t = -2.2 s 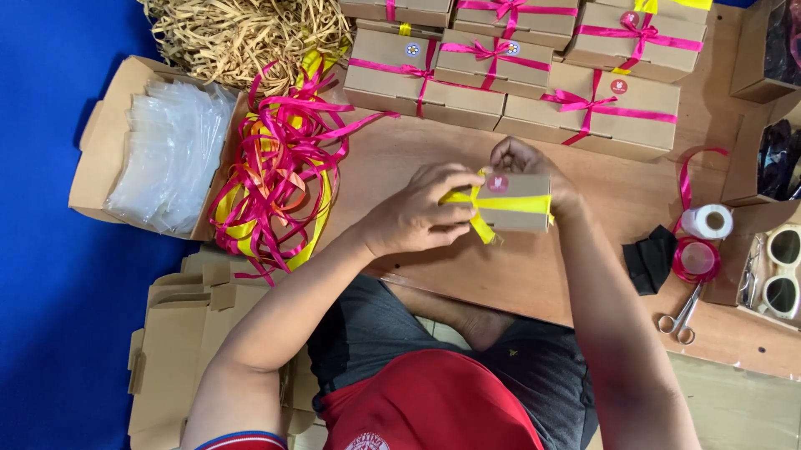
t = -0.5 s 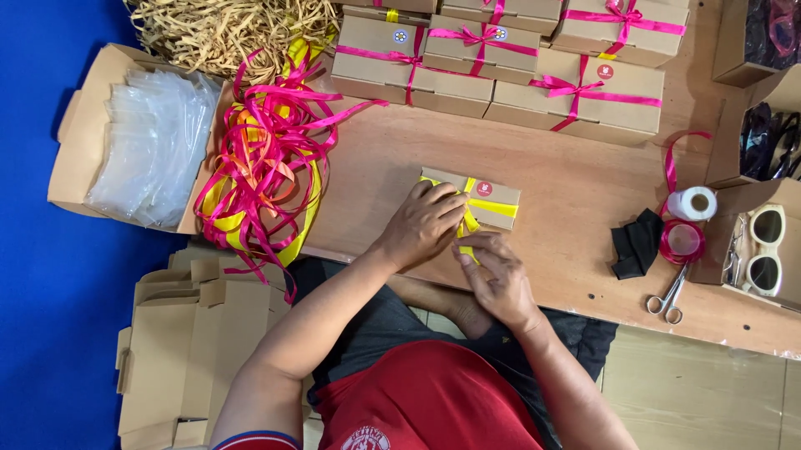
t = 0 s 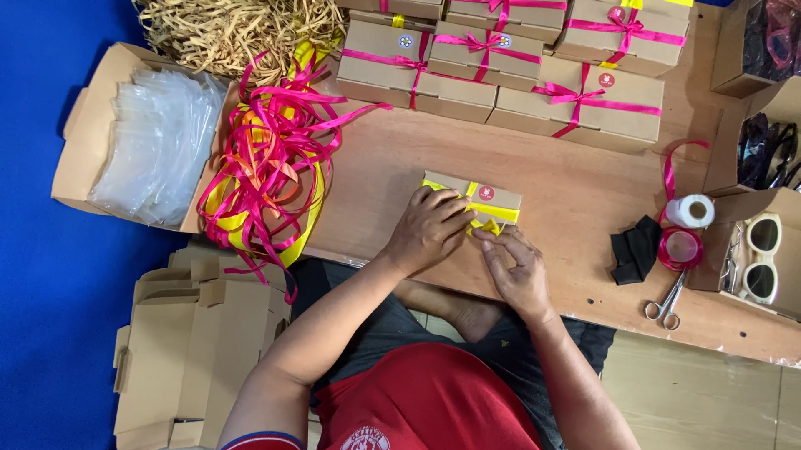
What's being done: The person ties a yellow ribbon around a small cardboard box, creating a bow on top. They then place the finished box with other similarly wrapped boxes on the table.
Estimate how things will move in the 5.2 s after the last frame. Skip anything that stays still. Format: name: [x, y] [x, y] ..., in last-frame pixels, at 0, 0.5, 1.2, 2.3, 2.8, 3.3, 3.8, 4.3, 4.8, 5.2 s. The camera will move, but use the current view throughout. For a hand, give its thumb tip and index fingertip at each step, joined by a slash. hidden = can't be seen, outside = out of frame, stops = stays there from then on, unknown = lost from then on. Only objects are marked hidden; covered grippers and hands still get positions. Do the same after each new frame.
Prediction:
right hand: [483, 242]/[476, 232] [502, 211]/[503, 198] [491, 205]/[487, 196] [492, 201]/[485, 190] [486, 202]/[478, 194] [472, 190]/[469, 180] [461, 172]/[458, 169] [482, 157]/[481, 158] [489, 204]/[502, 168] [475, 240]/[488, 176]

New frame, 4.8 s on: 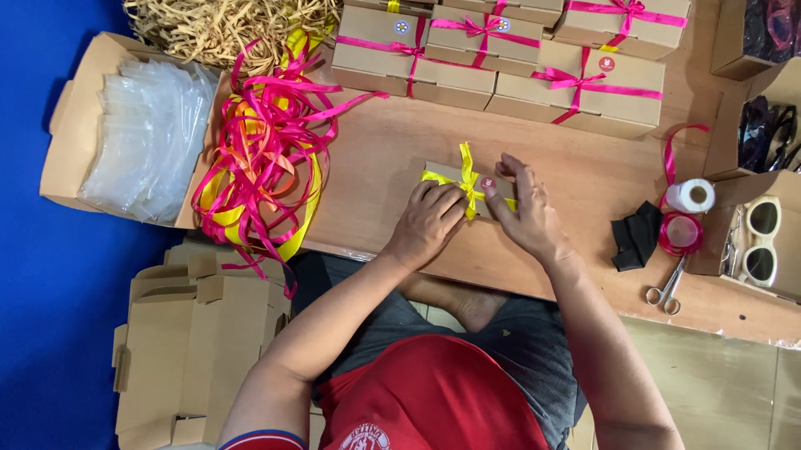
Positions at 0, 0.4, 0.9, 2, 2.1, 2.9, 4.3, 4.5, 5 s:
left hand: [467, 215]/[466, 203] [466, 215]/[465, 205] [457, 207]/[466, 201] [473, 212]/[474, 207] [470, 209]/[471, 208] [465, 205]/[466, 204] [461, 203]/[464, 195] [461, 200]/[462, 196] [466, 188]/[456, 193]
right hand: [490, 194]/[502, 158] [475, 231]/[488, 165] [471, 221]/[481, 167] [472, 167]/[474, 161] [465, 166]/[464, 161] [489, 158]/[487, 158] [484, 172]/[486, 182] [483, 169]/[488, 181] [481, 184]/[484, 193]

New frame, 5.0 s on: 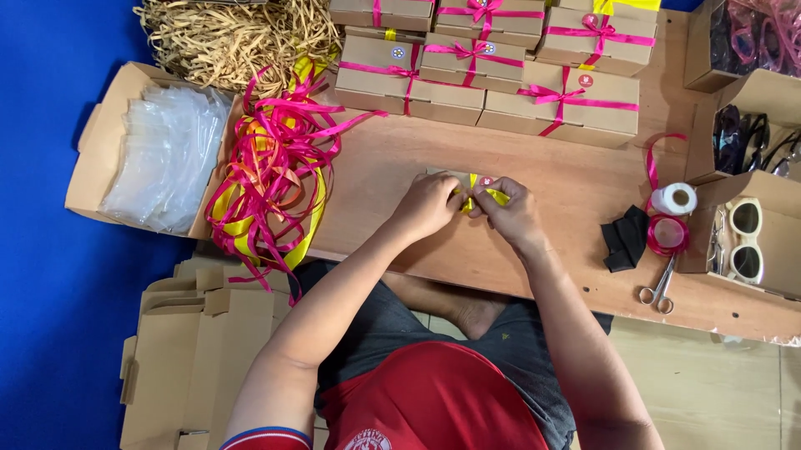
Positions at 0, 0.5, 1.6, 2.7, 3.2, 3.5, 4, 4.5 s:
left hand: [462, 195]/[453, 200] [458, 192]/[453, 205] [461, 191]/[461, 189] [460, 193]/[458, 183] [455, 194]/[456, 183] [454, 193]/[455, 185] [452, 190]/[449, 180] [441, 191]/[426, 175]
right hand: [475, 189]/[478, 198] [469, 205]/[470, 208] [472, 203]/[476, 188] [471, 200]/[469, 182] [482, 197]/[477, 178] [486, 197]/[483, 177] [497, 195]/[492, 179] [500, 212]/[523, 184]

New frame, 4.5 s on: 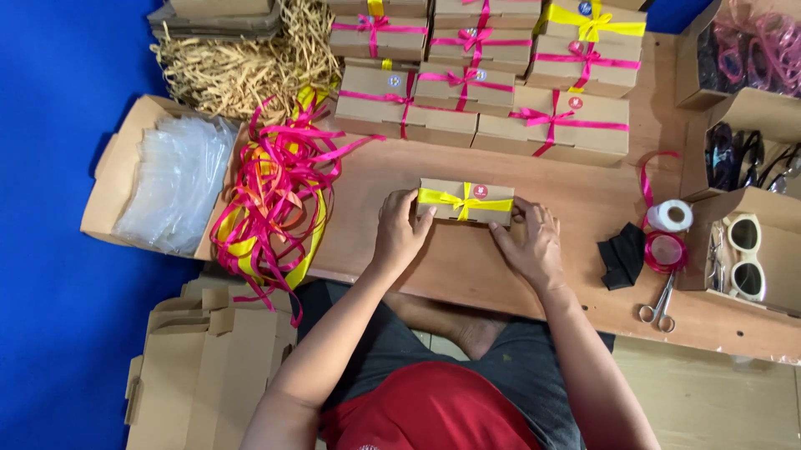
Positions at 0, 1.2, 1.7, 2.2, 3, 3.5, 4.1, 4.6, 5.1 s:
left hand: [433, 208]/[418, 193] [438, 208]/[424, 181] [436, 208]/[421, 181] [437, 211]/[417, 178] stops

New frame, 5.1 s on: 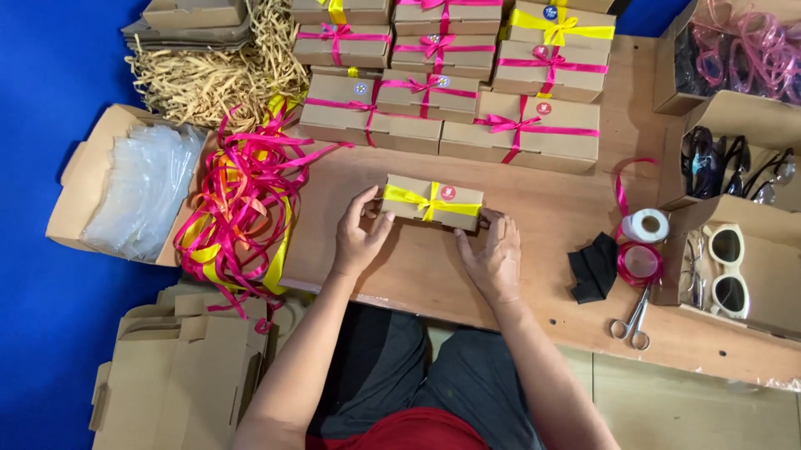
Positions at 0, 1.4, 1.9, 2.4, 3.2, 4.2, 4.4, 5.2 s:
small cardboard box with red sticker: [433, 202] [422, 188] [412, 185] [316, 104] [339, 93] [338, 87] stops
yellow ribbon: [433, 202] [421, 189] [412, 183] [313, 100] [336, 88] [333, 80] stops
left hand: [392, 216]/[376, 187] [381, 200]/[370, 178] [370, 195]/[360, 172] [275, 119]/[257, 109] [303, 98]/[286, 86] [387, 109]/[387, 94] [397, 115]/[400, 96] [435, 127]/[442, 111]
right hand: [460, 232]/[484, 212] [460, 214]/[478, 189] [448, 219]/[468, 188] [450, 219]/[458, 193] [443, 220]/[446, 201] [444, 218]/[444, 206] stops

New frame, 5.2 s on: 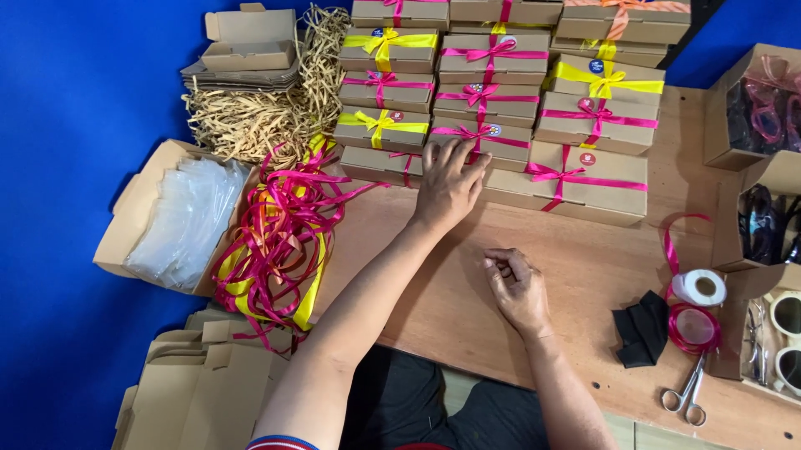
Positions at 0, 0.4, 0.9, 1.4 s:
left hand: [480, 172]/[488, 158] [458, 232]/[459, 224] [426, 259]/[425, 252] [422, 254]/[421, 253]

